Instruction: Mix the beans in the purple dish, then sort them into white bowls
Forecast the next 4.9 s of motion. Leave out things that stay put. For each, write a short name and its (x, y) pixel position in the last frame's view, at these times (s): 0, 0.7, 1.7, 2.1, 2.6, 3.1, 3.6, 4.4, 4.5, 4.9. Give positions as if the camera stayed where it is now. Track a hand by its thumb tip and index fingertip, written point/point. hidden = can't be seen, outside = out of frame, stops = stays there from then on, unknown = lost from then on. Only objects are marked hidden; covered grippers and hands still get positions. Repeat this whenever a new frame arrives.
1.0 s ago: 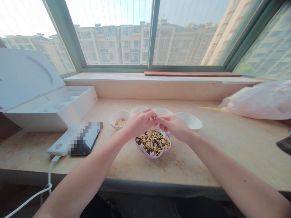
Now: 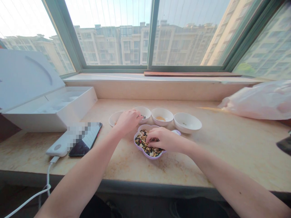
white bowl with black beans: (142, 114) (142, 114) (142, 114) (141, 114) (141, 114) (143, 114) (144, 117) (148, 115) (150, 116) (157, 114)
white bowl with yellow beans: (162, 116) (162, 116) (162, 116) (161, 115) (161, 115) (157, 108) (154, 106) (153, 104) (150, 104) (143, 106)
left hand: (141, 117)/(138, 121) (146, 117)/(147, 121) (151, 127)/(153, 132) (140, 121)/(140, 125) (138, 121)/(140, 124) (142, 121)/(143, 125) (141, 109)/(146, 110) (147, 107)/(146, 109) (145, 107)/(145, 109) (142, 110)/(141, 112)
right hand: (147, 145)/(146, 147) (149, 132)/(149, 134) (159, 119)/(160, 121) (159, 123)/(160, 126) (159, 121)/(158, 123) (157, 113)/(156, 115) (151, 112)/(147, 112) (146, 122)/(148, 125) (150, 122)/(152, 126) (156, 121)/(160, 124)

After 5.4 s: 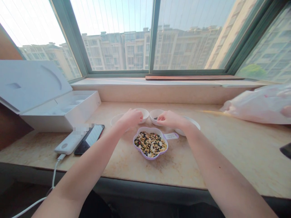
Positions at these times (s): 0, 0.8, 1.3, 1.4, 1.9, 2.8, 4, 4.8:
left hand: (140, 119)/(138, 124) (142, 123)/(144, 126) (155, 143)/(155, 141) (155, 146)/(155, 143) (153, 139)/(153, 143) (125, 124)/(124, 126) (144, 124)/(145, 129) (138, 121)/(138, 124)
right hand: (155, 123)/(163, 127) (155, 125)/(161, 129) (158, 126)/(160, 129) (159, 124)/(158, 125) (160, 130)/(157, 133) (145, 148)/(142, 144) (150, 130)/(147, 132) (149, 132)/(147, 129)

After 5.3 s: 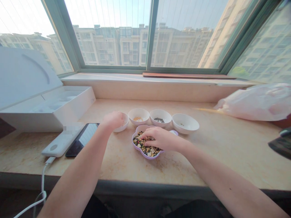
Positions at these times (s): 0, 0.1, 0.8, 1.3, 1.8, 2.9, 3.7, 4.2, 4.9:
left hand: (122, 122)/(121, 123) (122, 120)/(121, 122) (126, 116)/(125, 118) (145, 120)/(146, 122) (149, 121)/(151, 125) (139, 118)/(141, 121) (142, 119)/(146, 119) (157, 147)/(158, 141) (155, 135)/(155, 139)
right hand: (143, 145)/(140, 142) (144, 143)/(141, 143) (145, 138)/(143, 139) (149, 129)/(147, 130) (148, 123)/(149, 118) (146, 141)/(142, 144) (149, 136)/(147, 139) (183, 119)/(182, 121) (180, 117)/(179, 118)

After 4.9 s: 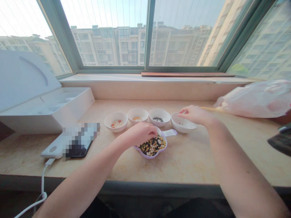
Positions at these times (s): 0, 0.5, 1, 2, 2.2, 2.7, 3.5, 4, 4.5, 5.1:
left hand: (155, 135)/(155, 139) (120, 120)/(121, 123) (123, 124)/(120, 125) (151, 149)/(154, 141) (149, 143)/(151, 144) (151, 139)/(152, 141) (133, 114)/(134, 116) (133, 115)/(135, 116) (137, 116)/(140, 117) (151, 128)/(152, 127)
right hand: (179, 115)/(178, 117) (154, 137)/(152, 137) (155, 138)/(150, 143) (164, 115)/(158, 114) (163, 115)/(158, 114) (161, 115)/(159, 114) (145, 151)/(140, 142) (148, 141)/(146, 145) (146, 138)/(143, 138) (147, 126)/(148, 123)

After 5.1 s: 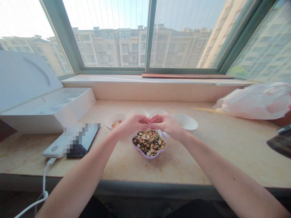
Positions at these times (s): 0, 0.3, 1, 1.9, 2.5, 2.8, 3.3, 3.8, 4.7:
left hand: (151, 129)/(153, 128) (148, 129)/(149, 128) (121, 121)/(123, 123) (125, 121)/(125, 123) (124, 121)/(125, 123) (125, 122)/(124, 125) (138, 120)/(141, 123) (157, 143)/(158, 143) (150, 126)/(151, 130)
right hand: (147, 127)/(148, 123) (147, 129)/(148, 125) (151, 153)/(145, 140) (150, 142)/(146, 145) (147, 139)/(155, 143) (148, 138)/(148, 142) (153, 123)/(147, 123) (160, 118)/(157, 117) (158, 118)/(157, 118)

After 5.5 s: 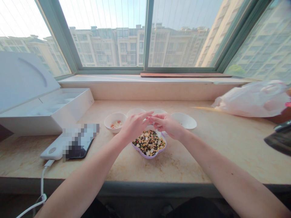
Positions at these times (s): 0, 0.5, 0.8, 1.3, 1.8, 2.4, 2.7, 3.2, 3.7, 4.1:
left hand: (149, 120)/(153, 114) (150, 144)/(156, 144) (151, 142)/(155, 146) (151, 137)/(152, 140) (136, 117)/(139, 117) (135, 116)/(137, 118) (136, 117)/(138, 119) (142, 120)/(144, 124) (152, 123)/(150, 126) (137, 116)/(139, 118)
right hand: (148, 118)/(148, 124) (160, 117)/(157, 117) (158, 117)/(157, 117) (157, 117)/(156, 117) (145, 144)/(141, 142) (146, 144)/(143, 147) (147, 144)/(144, 146) (144, 137)/(141, 129) (147, 120)/(146, 118) (151, 137)/(144, 138)

